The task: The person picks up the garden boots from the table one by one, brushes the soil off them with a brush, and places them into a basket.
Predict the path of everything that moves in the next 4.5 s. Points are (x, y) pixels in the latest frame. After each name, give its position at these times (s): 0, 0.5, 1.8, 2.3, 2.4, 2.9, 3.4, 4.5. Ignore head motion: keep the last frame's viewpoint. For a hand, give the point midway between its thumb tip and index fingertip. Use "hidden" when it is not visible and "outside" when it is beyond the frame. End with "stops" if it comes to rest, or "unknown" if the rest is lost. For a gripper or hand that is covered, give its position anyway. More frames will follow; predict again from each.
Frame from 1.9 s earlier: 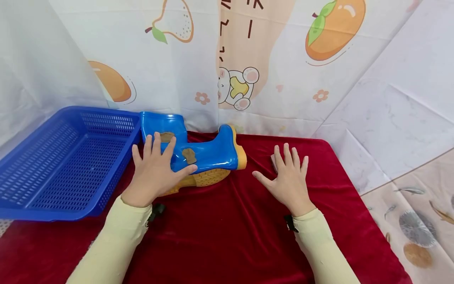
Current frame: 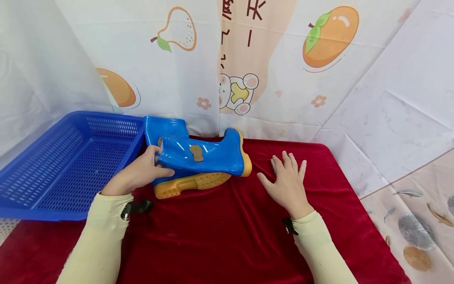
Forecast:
blue rubber boot with yellow sole: (207, 156) (212, 151) (218, 151) (220, 149) (220, 149) (216, 142) (226, 158) (192, 131)
left hand: (165, 161) (181, 157) (198, 152) (202, 150) (199, 147) (187, 122) (219, 160) (175, 116)

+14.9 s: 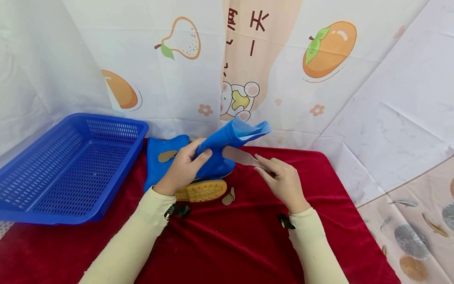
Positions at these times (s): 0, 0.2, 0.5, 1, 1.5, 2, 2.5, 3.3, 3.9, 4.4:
blue rubber boot with yellow sole: (219, 149) (222, 149) (221, 149) (217, 148) (216, 147) (213, 146) (212, 141) (212, 141) (210, 141) (208, 145)
pink scrubbing brush: (248, 159) (243, 163) (249, 159) (258, 153) (283, 144) (289, 142) (289, 142) (260, 150) (265, 147) (260, 149)
left hand: (211, 148) (216, 151) (213, 149) (208, 145) (206, 144) (199, 144) (191, 137) (185, 135) (177, 128) (177, 126)
right hand: (254, 165) (251, 166) (255, 164) (265, 162) (282, 161) (284, 158) (283, 156) (265, 163) (269, 160) (265, 163)

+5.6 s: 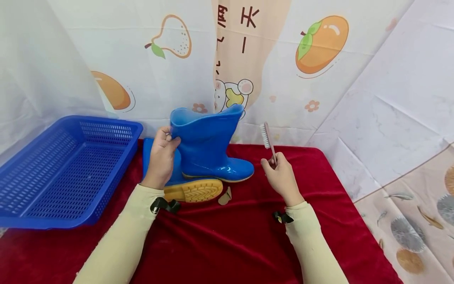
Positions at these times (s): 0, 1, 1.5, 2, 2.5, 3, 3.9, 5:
blue rubber boot with yellow sole: (208, 147) (209, 138) (204, 147) (205, 146) (206, 141) (221, 136) (207, 153) (200, 147)
pink scrubbing brush: (270, 143) (274, 140) (275, 140) (275, 140) (275, 140) (276, 140) (269, 139) (247, 137)
left hand: (174, 134) (184, 133) (178, 136) (184, 142) (215, 141) (212, 125) (187, 133) (188, 138)
right hand: (266, 163) (271, 160) (272, 160) (273, 160) (272, 160) (273, 159) (271, 157) (252, 144)

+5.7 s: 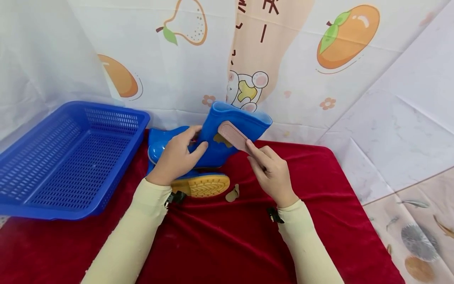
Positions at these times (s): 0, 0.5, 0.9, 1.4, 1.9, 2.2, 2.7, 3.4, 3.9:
pink scrubbing brush: (240, 142) (238, 143) (240, 143) (239, 146) (233, 149) (238, 149) (234, 152) (235, 152) (237, 149)
right hand: (246, 151) (244, 151) (245, 151) (244, 153) stops

